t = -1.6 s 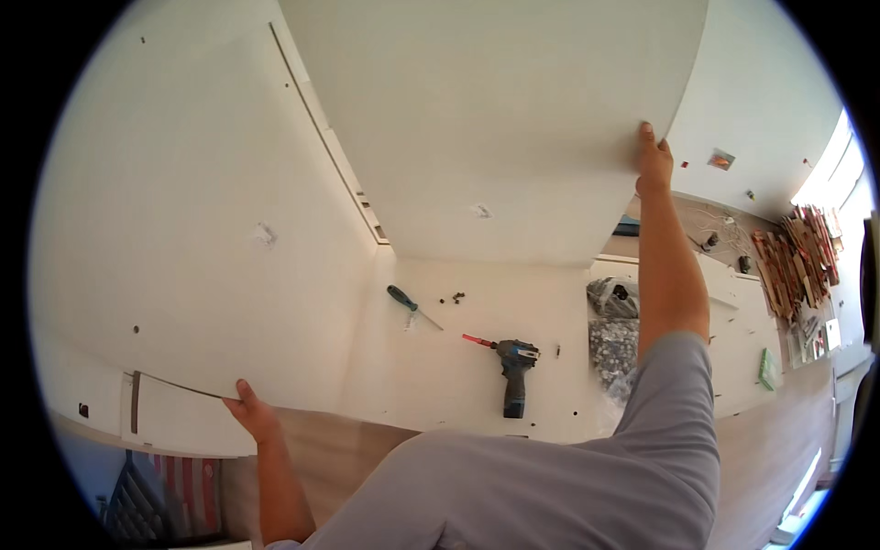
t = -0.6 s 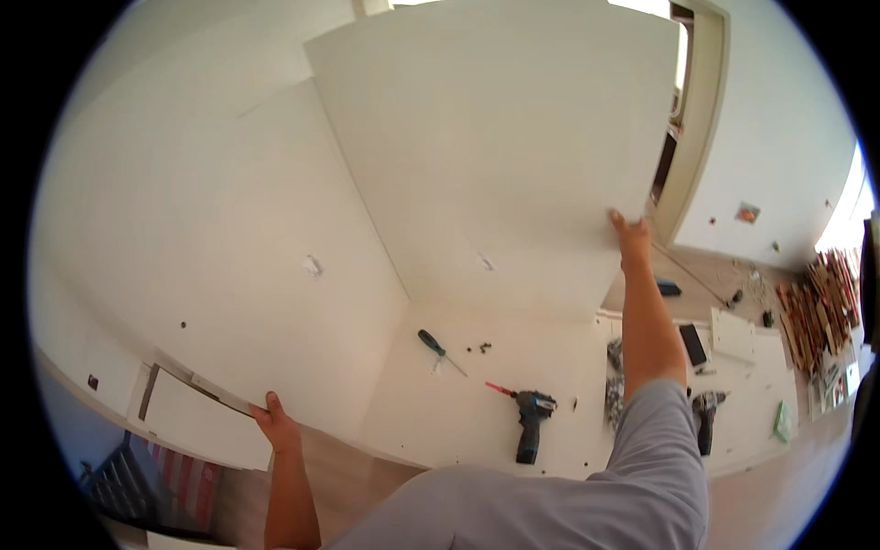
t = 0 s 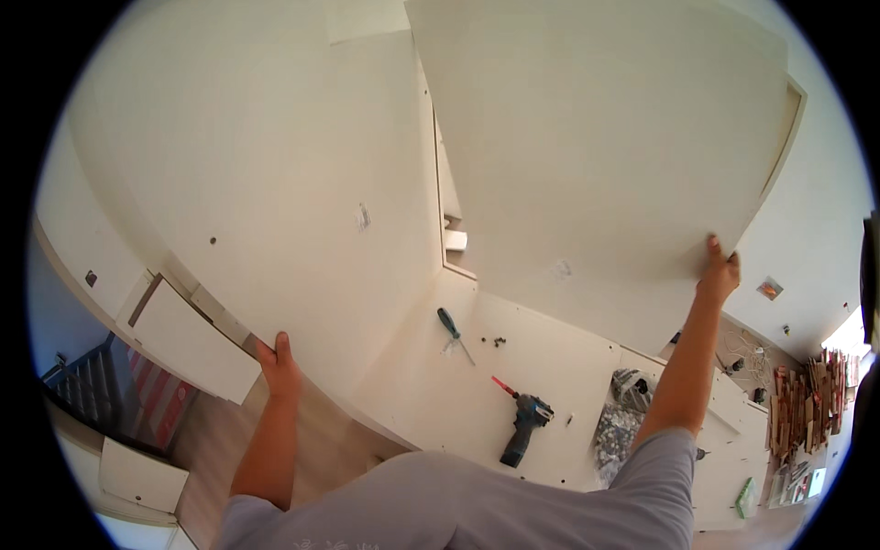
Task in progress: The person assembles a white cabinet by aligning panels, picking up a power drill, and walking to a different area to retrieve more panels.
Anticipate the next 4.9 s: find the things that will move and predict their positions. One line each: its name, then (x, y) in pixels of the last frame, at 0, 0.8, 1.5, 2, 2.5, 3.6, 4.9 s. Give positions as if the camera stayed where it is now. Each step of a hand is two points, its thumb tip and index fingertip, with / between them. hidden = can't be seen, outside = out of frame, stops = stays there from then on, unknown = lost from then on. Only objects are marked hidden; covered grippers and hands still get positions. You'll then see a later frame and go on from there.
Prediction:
large white cabinet panel: (584, 172) (637, 201) (579, 216) (608, 220) hidden (331, 532) (352, 431)
left hand: (280, 336)/(270, 322) (283, 332)/(274, 319) (292, 333)/(282, 319) (295, 332)/(287, 318) (310, 407)/(302, 365) (269, 517)/(263, 504) (346, 410)/(350, 400)
right hand: (713, 235)/(717, 239) (717, 127)/(743, 104) (678, 158)/(700, 132) (803, 158)/(830, 119) unknown

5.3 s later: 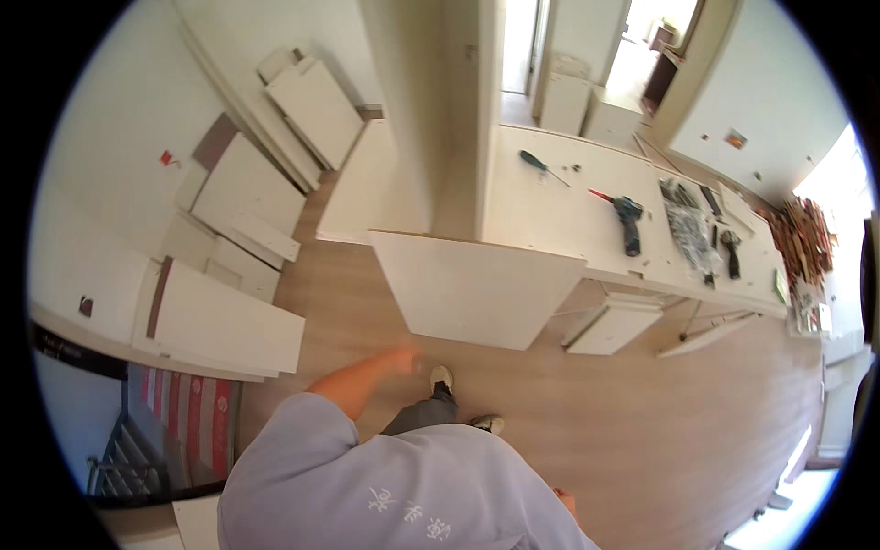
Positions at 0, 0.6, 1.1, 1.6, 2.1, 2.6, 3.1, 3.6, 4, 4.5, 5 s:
left hand: (421, 369)/(419, 357) (320, 443)/(326, 449) (299, 413)/(305, 409) (298, 356)/(301, 357) (323, 261)/(326, 272) (349, 251)/(352, 247) (354, 252)/(358, 253) (354, 252)/(355, 247) (352, 256)/(353, 253) (346, 263)/(347, 259) (339, 258)/(338, 258)
right hand: (550, 489)/(548, 490) (444, 449)/(447, 451) (401, 345)/(404, 351) (351, 231)/(362, 235) (387, 262)/(392, 260) (376, 241)/(383, 235) (370, 244)/(370, 233) (378, 254)/(378, 252) (370, 254)/(369, 248) (365, 258)/(364, 255) (397, 256)/(397, 260)

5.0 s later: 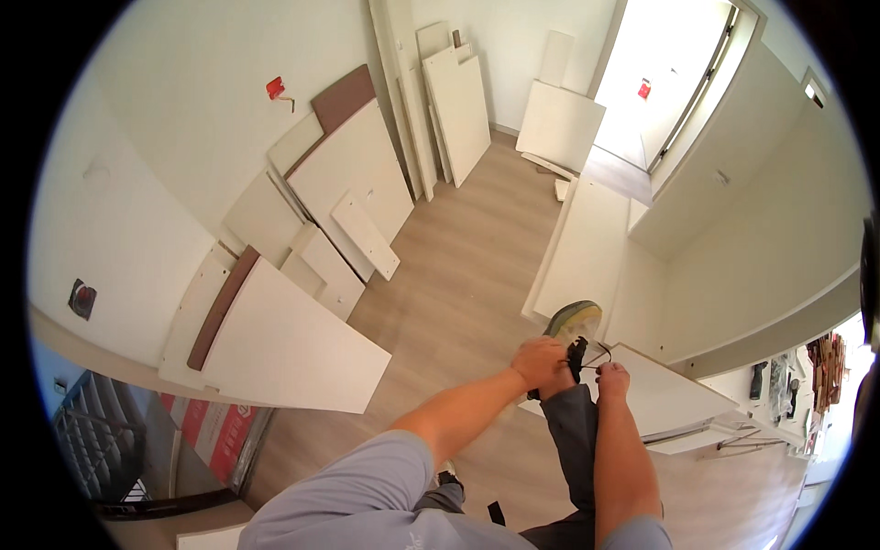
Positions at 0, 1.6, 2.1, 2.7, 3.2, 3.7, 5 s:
left hand: (560, 362)/(556, 360) (578, 370)/(575, 368) (580, 359)/(573, 360) (575, 369)/(577, 362) (563, 374)/(560, 368) (540, 361)/(548, 353) (385, 370)/(382, 367)
right hand: (600, 364)/(595, 365) (591, 365)/(586, 364) (583, 366)/(580, 365) (586, 369)/(583, 370) (575, 370)/(573, 369) (578, 371)/(577, 371) (492, 377)/(494, 372)

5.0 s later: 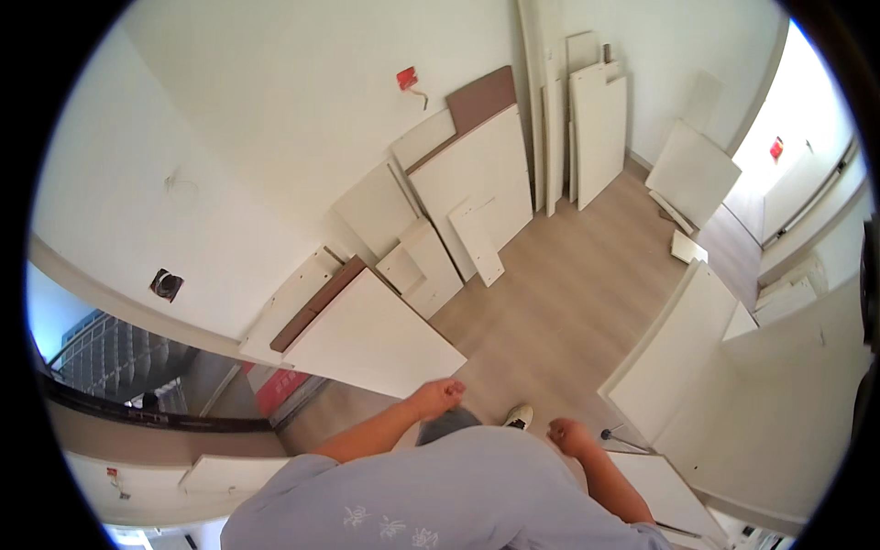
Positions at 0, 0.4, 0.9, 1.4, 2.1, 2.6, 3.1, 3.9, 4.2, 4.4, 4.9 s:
white panel with notched corner: (600, 135) (600, 135) (600, 135) (600, 135) (599, 125) (600, 132) (625, 138) (629, 121) (620, 111) (614, 98) (611, 102)
white rectangular panel with drilled holes: hidden hidden hidden (619, 57) (618, 50) (614, 61) (623, 89) (623, 77) (622, 73) (614, 65) (617, 82)
white rectangular panel with drilled holes: hidden hidden hidden hidden hidden (606, 74) (614, 88) (607, 98) (605, 99) (602, 97) (611, 95)
left hand: (458, 399)/(456, 392) (452, 363)/(449, 361) (517, 221)/(515, 222) (566, 192)/(562, 194) (589, 85)/(581, 74) (590, 93)/(579, 87) (624, 105)/(612, 99) (631, 106)/(625, 103) (619, 100)/(612, 95) (607, 93)/(595, 83) (603, 92)/(594, 91)
right hand: (548, 435)/(552, 429) (580, 368)/(583, 365) (621, 323)/(620, 327) (665, 254)/(665, 260) (682, 205)/(680, 208) (690, 140)/(688, 142) (655, 96)/(651, 90) (623, 86)/(618, 82) stops

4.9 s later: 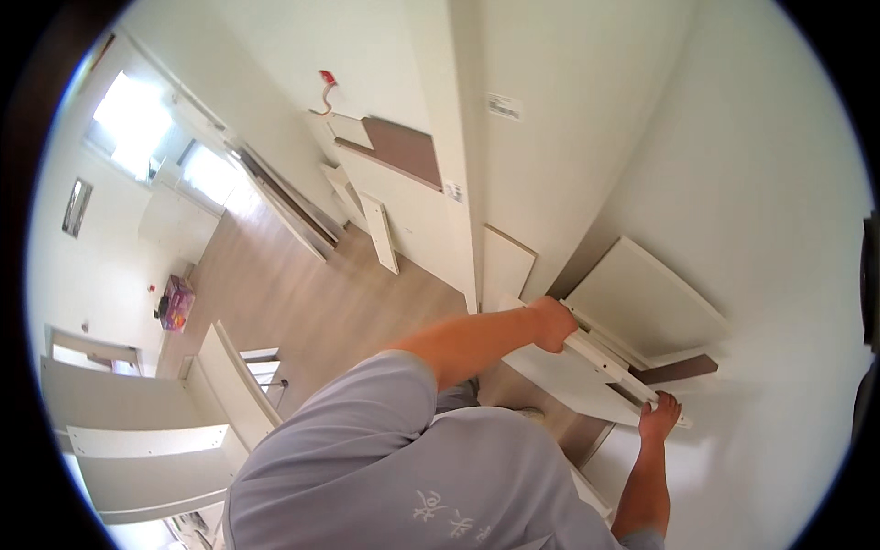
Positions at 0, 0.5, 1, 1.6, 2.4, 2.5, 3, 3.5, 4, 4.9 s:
large white cabinet panel: hidden hidden hidden hidden hidden hidden (223, 398) (223, 398) (223, 398) (209, 380)
white panel with notched corner: (571, 373) (575, 347) stops
left hand: (553, 348)/(561, 332) (423, 368)/(431, 354) (386, 457)/(386, 454) (335, 383)/(338, 377) (288, 369)/(292, 368) (283, 361)/(287, 361) (243, 296)/(247, 295) (208, 304)/(211, 306) (195, 368)/(192, 379) (186, 361)/(189, 367)
right hand: (647, 406)/(659, 393) (657, 382)/(673, 368) (651, 382)/(675, 362) (524, 358)/(532, 345) (394, 277)/(403, 279) (375, 262)/(382, 263) (297, 219)/(302, 218) (266, 215)/(270, 215) (217, 243)/(220, 244) (164, 343)/(167, 345)

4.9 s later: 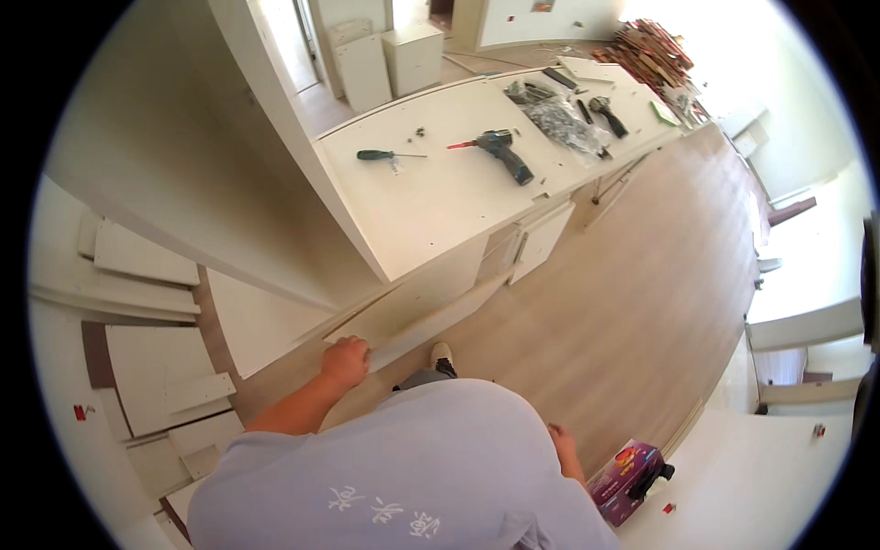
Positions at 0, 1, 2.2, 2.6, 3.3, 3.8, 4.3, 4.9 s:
large white cabinet panel: (413, 337) (436, 355) (468, 349) (448, 355) (408, 367) (420, 325) (408, 326) (388, 326)
white cabinet panel with sticker: (419, 296) (418, 289) (467, 306) (488, 299) (581, 258) (661, 185) (652, 28) outside
left hand: (367, 362)/(366, 349) (386, 337)/(361, 314) (435, 327)/(435, 325) (469, 311)/(468, 306) (427, 354)/(403, 333) (401, 335)/(380, 311) (406, 326)/(387, 300) (410, 318)/(380, 295)
right hand: (549, 429)/(550, 424) (526, 343)/(522, 338) (556, 302)/(551, 283) (518, 286)/(513, 275) (633, 248)/(640, 239) (763, 177)/(770, 162) unknown

